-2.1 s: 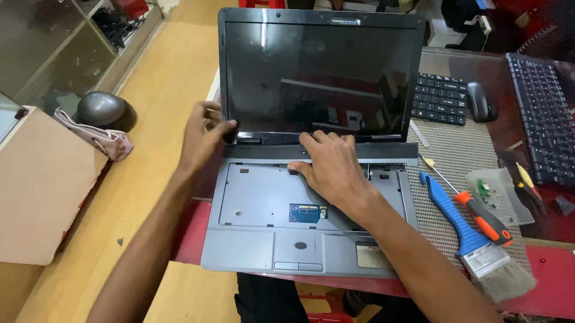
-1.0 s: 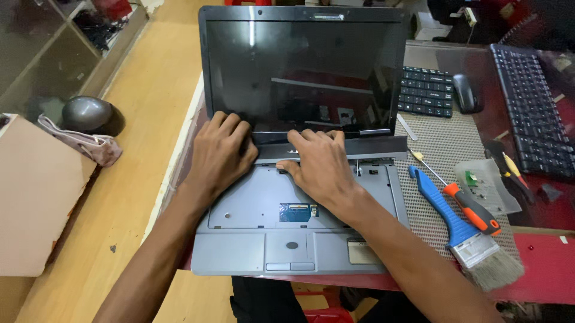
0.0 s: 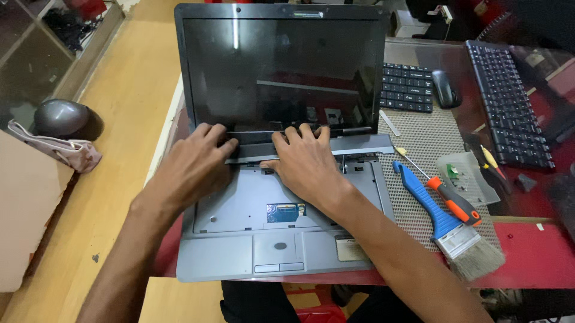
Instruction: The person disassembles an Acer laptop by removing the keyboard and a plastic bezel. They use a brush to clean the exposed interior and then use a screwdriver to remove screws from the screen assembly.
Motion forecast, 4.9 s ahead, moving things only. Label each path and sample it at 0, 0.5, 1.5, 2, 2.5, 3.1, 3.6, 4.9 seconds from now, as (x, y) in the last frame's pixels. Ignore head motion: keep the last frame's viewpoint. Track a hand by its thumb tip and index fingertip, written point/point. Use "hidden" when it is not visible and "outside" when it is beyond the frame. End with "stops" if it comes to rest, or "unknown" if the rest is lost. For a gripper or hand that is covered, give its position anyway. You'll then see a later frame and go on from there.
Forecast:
long dark plastic bezel strip: (296, 149) (295, 149) (290, 150) (291, 147) (295, 155) (284, 156) (285, 157) (311, 106)
left hand: (218, 172)/(232, 154) (230, 172)/(234, 147) (191, 168)/(211, 143) (213, 178)/(185, 109) (206, 171)/(205, 147) (204, 174)/(194, 149) (190, 170)/(189, 146) (178, 151)/(183, 156)
right hand: (268, 168)/(276, 141) (235, 167)/(239, 139) (222, 171)/(221, 140) (217, 168)/(219, 143) (218, 168)/(221, 144) (221, 167)/(224, 140) (223, 170)/(224, 142) (268, 82)/(257, 50)

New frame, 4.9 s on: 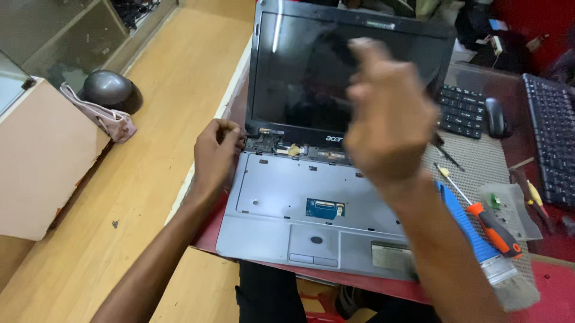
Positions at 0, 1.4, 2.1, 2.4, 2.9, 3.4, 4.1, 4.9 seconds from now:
long dark plastic bezel strip: (404, 103) (366, 111) (337, 89) (319, 75) (290, 66) (311, 82) (342, 127) (354, 149)
blue-handled paintbrush: (481, 249) (481, 249) (526, 256) (460, 243) (350, 224) (347, 239) (490, 86) (551, 79)
left hand: (236, 131)/(239, 136) (325, 152)/(335, 177) (304, 140)/(316, 147) (299, 140)/(327, 121) (273, 128)/(314, 111) (283, 140)/(307, 113) (306, 166)/(334, 139) (316, 184)/(343, 154)
right hand: (365, 75)/(368, 44) (472, 222)/(494, 239) (494, 266)/(514, 269) (420, 225)/(397, 211) (325, 211)/(314, 206) (321, 229)/(308, 216) (472, 52)/(456, 57) (492, 64)/(466, 60)

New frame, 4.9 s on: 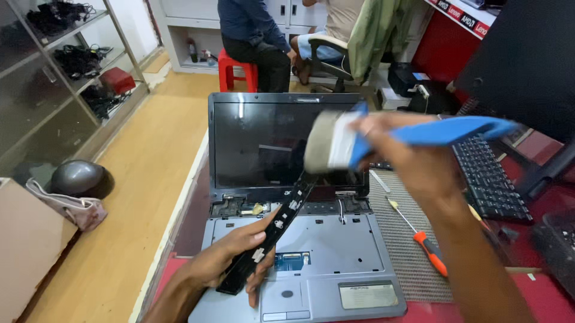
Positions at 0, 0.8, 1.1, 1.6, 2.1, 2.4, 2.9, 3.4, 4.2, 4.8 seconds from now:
long dark plastic bezel strip: (295, 203) (267, 175) (230, 151) (205, 149) (211, 149) (208, 155) (212, 159) (248, 171) (288, 213) (294, 222)
blue-handled paintbrush: (395, 137) (355, 241) (301, 262) (298, 277) (287, 286) (305, 273) (308, 273) (349, 244) (494, 231) (451, 197)
left hand: (265, 240)/(290, 208) (244, 211)/(265, 207) (229, 204)/(247, 187) (215, 202)/(232, 193) (216, 202)/(235, 174) (227, 215)/(236, 192) (233, 215)/(229, 197) (245, 220)/(242, 217) (258, 260)/(263, 252) (267, 272)/(265, 264)
right hand: (363, 130)/(350, 129) (327, 239)/(313, 232) (288, 280)/(282, 256) (285, 278)/(273, 263) (274, 286)/(263, 273) (282, 274)/(269, 272) (295, 271)/(279, 262) (326, 244)/(314, 230) (563, 210)/(468, 200) (451, 177)/(418, 202)

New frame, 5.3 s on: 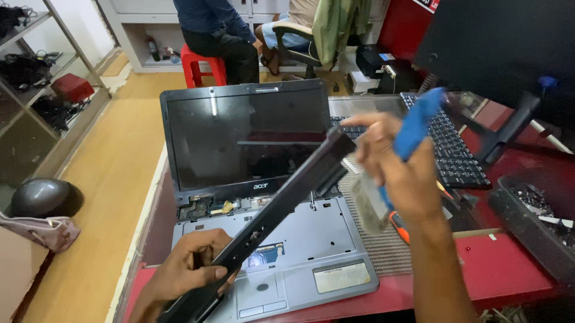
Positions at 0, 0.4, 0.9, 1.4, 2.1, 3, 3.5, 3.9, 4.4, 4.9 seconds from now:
long dark plastic bezel strip: (261, 227) (267, 235) (268, 227) (507, 82) (355, 122) (348, 148) stops
blue-handled paintbrush: (395, 166) (394, 175) (395, 188) outside (416, 131) (406, 116) (320, 179) (249, 191) (202, 197) (194, 187)
left hand: (230, 274)/(234, 267) (233, 278)/(236, 273) (235, 272)/(240, 269) (218, 220)/(231, 210) (234, 226)/(245, 221) (230, 222)/(241, 226) (252, 302)/(240, 254) (284, 308)/(275, 274) (292, 308)/(277, 274) (290, 287)/(276, 272)
right hand: (371, 130)/(347, 132) (359, 154)/(351, 158) (360, 163)/(353, 168) outside (395, 115)/(404, 118) (406, 87)/(396, 100) (306, 189)/(300, 193) (264, 196)/(258, 200) (202, 210)/(189, 214) (186, 202)/(176, 206)

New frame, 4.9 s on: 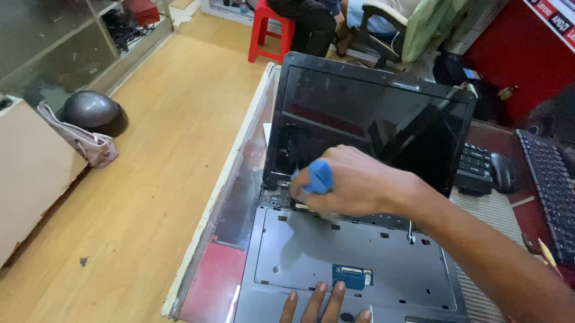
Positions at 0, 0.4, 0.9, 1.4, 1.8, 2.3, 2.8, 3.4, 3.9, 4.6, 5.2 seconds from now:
blue-handled paintbrush: (314, 184) (302, 189) (289, 178) (306, 228) (384, 258) (482, 268) (469, 283) outside (508, 289) (496, 297) (496, 297)
orange and black screwdriver: (512, 290) (512, 290) (512, 290) (512, 290) (512, 290) (512, 290) (512, 290) (512, 290) (512, 290) (512, 290) outside
left hand: outside/(361, 302) outside/(366, 306) outside/(368, 309) outside/(368, 319) outside outside outside outside outside outside outside
right hand: (305, 201)/(284, 198) (289, 200)/(268, 198) (276, 193)/(257, 190) (285, 258)/(264, 264) (366, 271)/(314, 255) (465, 297)/(424, 266) (451, 309)/(406, 271) outside/(531, 293) (479, 279)/(485, 245) (489, 274)/(485, 263) outside

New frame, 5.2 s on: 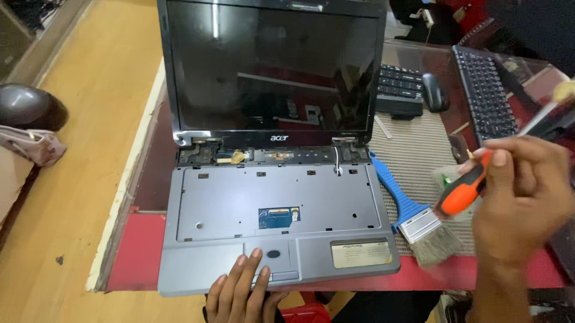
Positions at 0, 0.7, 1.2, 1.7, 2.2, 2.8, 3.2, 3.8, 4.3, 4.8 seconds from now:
orange and black screwdriver: (492, 160) (422, 191) stops
small yellow screwdriver: (473, 164) (473, 164) (481, 160) (486, 155) (415, 177) (362, 234) (351, 229) (332, 224) stops
left hand: (286, 294)/(268, 273) (285, 291)/(264, 275) (284, 291)/(265, 274) (286, 292)/(267, 272) (289, 303)/(269, 274) (275, 235)/(282, 210) (271, 241)/(296, 216) (279, 240)/(294, 218) (277, 239)/(295, 207) (272, 255)/(295, 213)
right hand: (504, 153)/(495, 154) (406, 196)/(412, 179) (471, 165)/(474, 160) (489, 151)/(495, 152) (396, 169)/(382, 185) (340, 242)/(346, 239) (330, 229)/(321, 218) (314, 233)/(305, 219) (321, 231)/(310, 220) (317, 224)/(316, 226)

